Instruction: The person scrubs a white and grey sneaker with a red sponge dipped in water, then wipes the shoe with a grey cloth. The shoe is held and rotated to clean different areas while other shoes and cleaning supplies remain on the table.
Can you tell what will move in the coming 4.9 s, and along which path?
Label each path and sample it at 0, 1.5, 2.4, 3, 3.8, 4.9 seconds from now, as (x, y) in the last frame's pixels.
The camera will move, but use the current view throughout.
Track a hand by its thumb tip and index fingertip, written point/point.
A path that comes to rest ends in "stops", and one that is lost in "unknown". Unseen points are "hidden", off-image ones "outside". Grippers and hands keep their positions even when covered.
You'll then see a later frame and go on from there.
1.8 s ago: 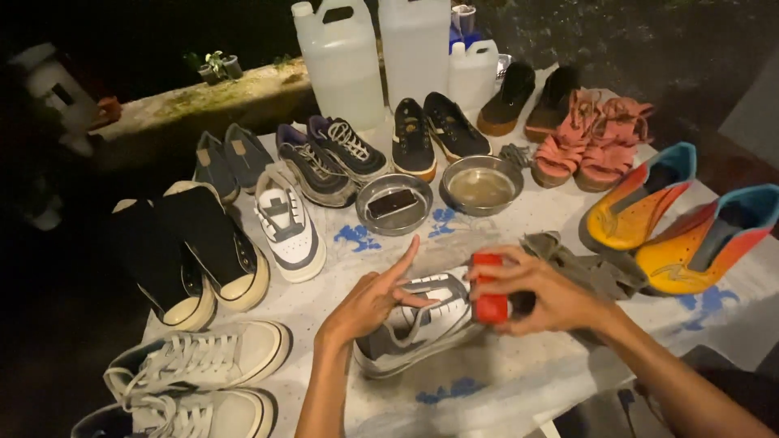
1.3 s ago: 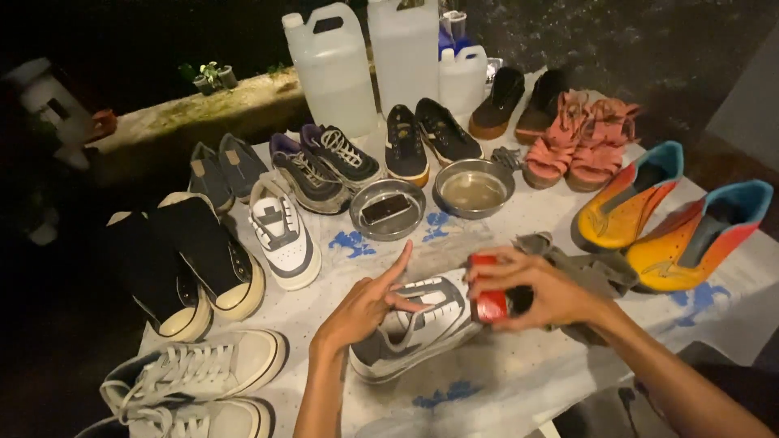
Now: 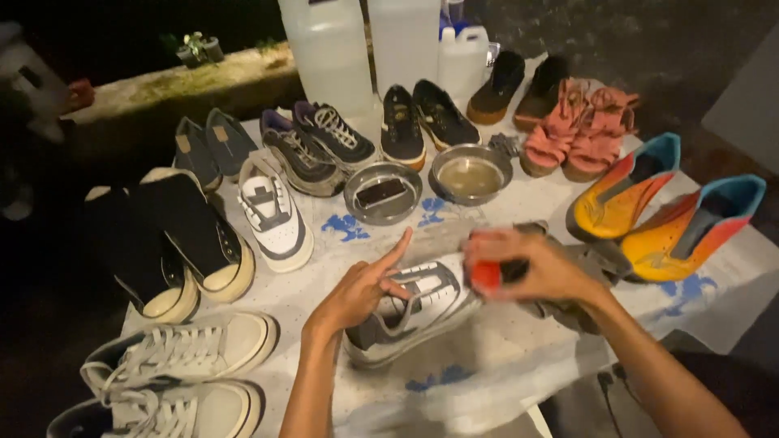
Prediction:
red scrubbing brush: (487, 264) (460, 254) (474, 272) (483, 253) (494, 264) (558, 270)
left hand: (395, 281)/(411, 231) (399, 283)/(400, 224) (393, 292)/(400, 223) (389, 293)/(404, 228) (425, 306)/(418, 242) (427, 331)/(433, 279)
right hand: (474, 303)/(460, 260) (444, 268)/(451, 246) (445, 303)/(454, 261) (468, 291)/(464, 255) (476, 286)/(477, 246) (577, 273)/(566, 237)

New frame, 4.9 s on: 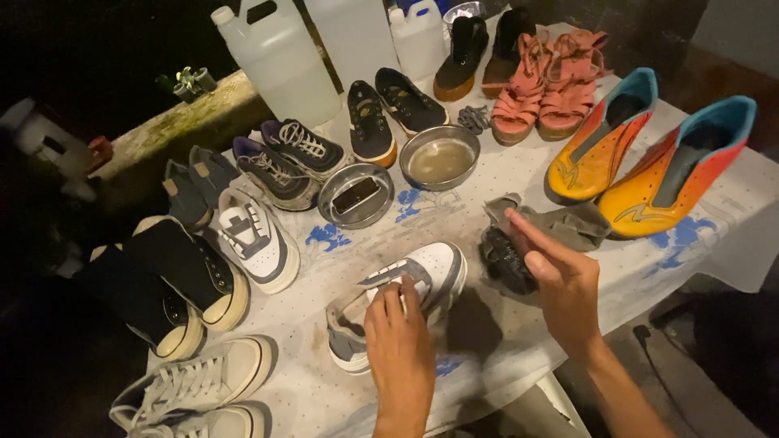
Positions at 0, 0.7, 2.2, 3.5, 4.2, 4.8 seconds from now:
red scrubbing brush: (511, 253) (507, 260) (427, 283) (410, 301) (406, 285) (510, 256)
left hand: (411, 329)/(403, 279) (406, 335)/(409, 269) (400, 350)/(344, 267) (414, 383)/(347, 267) (400, 378)/(358, 264) (411, 327)/(386, 272)
right hand: (526, 254)/(516, 216) (521, 263)/(511, 225) (398, 296)/(404, 280) (392, 322)/(387, 325) (386, 325)/(379, 299) (515, 269)/(527, 225)

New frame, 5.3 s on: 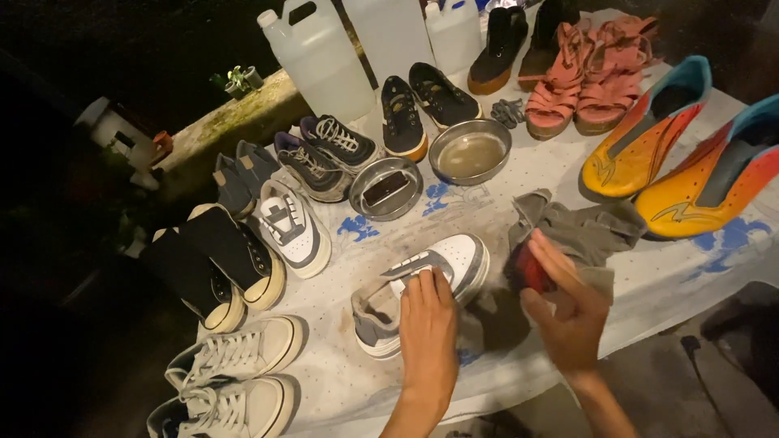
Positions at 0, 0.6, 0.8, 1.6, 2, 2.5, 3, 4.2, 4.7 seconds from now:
white and grey sneaker: (420, 290) (416, 295) (416, 293) (407, 300) (410, 304) (419, 301) stops
red scrubbing brush: (529, 265) (437, 270) (423, 279) (438, 278) (440, 284) (455, 278) (465, 275) (453, 289) (483, 271)
left hand: (422, 315)/(437, 276) (457, 328)/(451, 307) (460, 332)/(461, 312) (348, 280)/(365, 257) (348, 277)/(368, 255) (353, 274)/(373, 254) (360, 274)/(373, 250) (381, 296)/(370, 252) (386, 303)/(367, 251)
right hand: (522, 287)/(535, 246) (419, 291)/(423, 253) (405, 303)/(410, 269) (412, 304)/(420, 263) (420, 306)/(425, 270) (430, 299)/(442, 267) (437, 295)/(453, 262) (430, 308)/(436, 277) (453, 280)/(466, 258)

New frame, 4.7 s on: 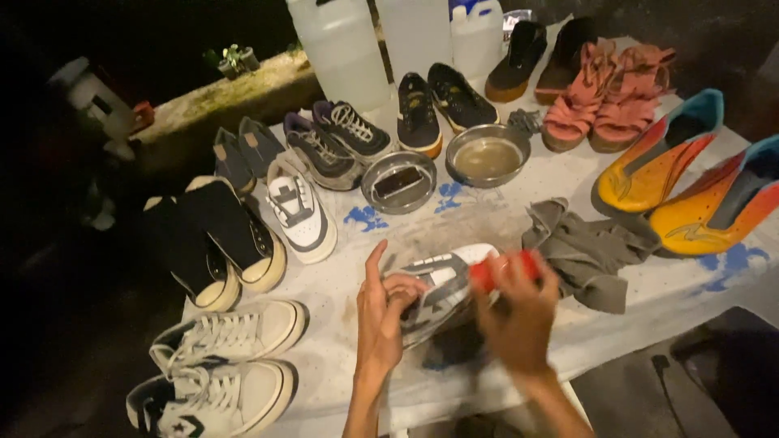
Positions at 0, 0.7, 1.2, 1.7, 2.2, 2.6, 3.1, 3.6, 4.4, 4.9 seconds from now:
white and grey sneaker: (438, 293) (436, 298) (437, 301) (445, 298) (418, 283) (418, 286) (413, 286) (417, 278) (422, 282) (425, 280)
red scrubbing brush: (504, 270) (470, 275) (490, 266) (548, 262) (542, 238) (483, 222) (464, 246) (396, 285) (395, 279) (411, 276)
left hand: (408, 292)/(389, 239) (403, 293)/(380, 240) (405, 298)/(380, 241) (429, 317)/(408, 245) (387, 253)/(370, 208) (392, 257)/(370, 207) (391, 259)/(369, 211) (388, 255)/(376, 212) (389, 259)/(394, 214) (400, 259)/(395, 212)
right hand: (473, 276)/(486, 256) (444, 295)/(455, 262) (456, 282)/(474, 257) (565, 281)/(575, 242) (584, 242)/(555, 218) (468, 242)/(471, 212) (436, 270)/(449, 241) (373, 303)/(384, 278) (370, 299)/(375, 274) (386, 295)/(391, 264)

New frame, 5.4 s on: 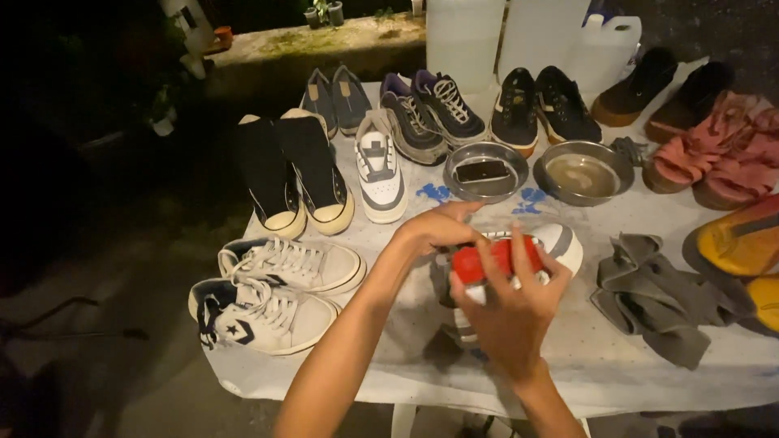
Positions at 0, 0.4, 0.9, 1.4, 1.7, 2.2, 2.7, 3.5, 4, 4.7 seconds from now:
red scrubbing brush: (497, 259) (514, 272) (503, 281) (500, 279) (538, 256) (579, 228) (589, 223) (593, 230) (607, 232) (605, 251)
left hand: (483, 251)/(485, 200) (496, 250)/(485, 199) (499, 246)/(485, 195) (493, 243)/(486, 187) (489, 241)/(483, 186) (487, 240)/(470, 180) (493, 239)/(482, 182) (503, 254)/(504, 192) (500, 252)/(505, 189) (514, 269)/(524, 203)
right hand: (455, 269)/(479, 241) (470, 281)/(499, 251) (465, 293)/(491, 271) (459, 292)/(484, 267) (501, 271)/(528, 245) (543, 250)/(564, 220) (555, 242)/(574, 211) (561, 256)/(573, 222) (580, 262)/(586, 220) (580, 287)/(571, 243)

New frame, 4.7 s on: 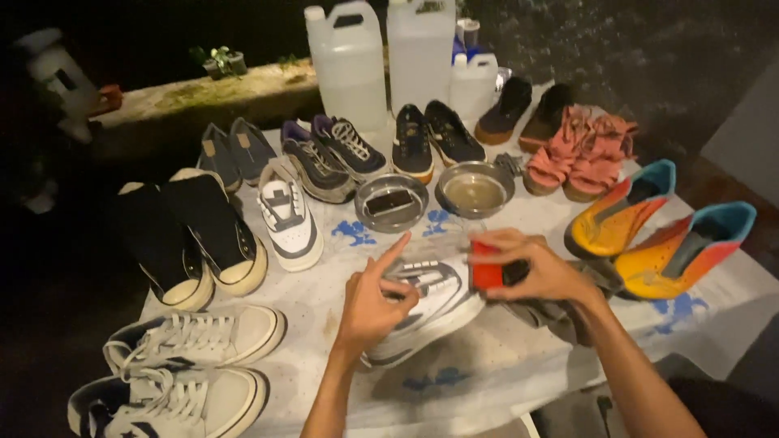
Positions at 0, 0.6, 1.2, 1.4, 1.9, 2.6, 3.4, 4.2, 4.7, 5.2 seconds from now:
white and grey sneaker: (421, 307) (437, 310) (435, 308) (435, 306) (428, 302) (432, 308) (429, 313) (424, 316) (419, 307) (414, 301)
red scrubbing brush: (488, 264) (484, 249) (489, 254) (427, 194) (383, 207) (399, 208) stops
grey cloth: (566, 296) (566, 296) (566, 296) (566, 296) (566, 296) (556, 283) (483, 278) (505, 295) (499, 286) (484, 291)
left hand: (417, 297)/(414, 232) (420, 309)/(429, 245) (424, 309)/(423, 250) (422, 312)/(420, 246) (420, 332)/(426, 262) (390, 307)/(410, 242) (358, 308)/(389, 256) (340, 269)/(384, 246) (323, 257)/(373, 241) (312, 249)/(367, 238)
right hand: (483, 299)/(467, 259) (471, 269)/(474, 237) (475, 273)/(476, 231) (408, 205)/(416, 181) (370, 218)/(401, 210) (525, 305)/(512, 271) (470, 289)/(459, 276) (492, 321)/(483, 296) (465, 265)/(460, 260) (448, 285)/(453, 266)

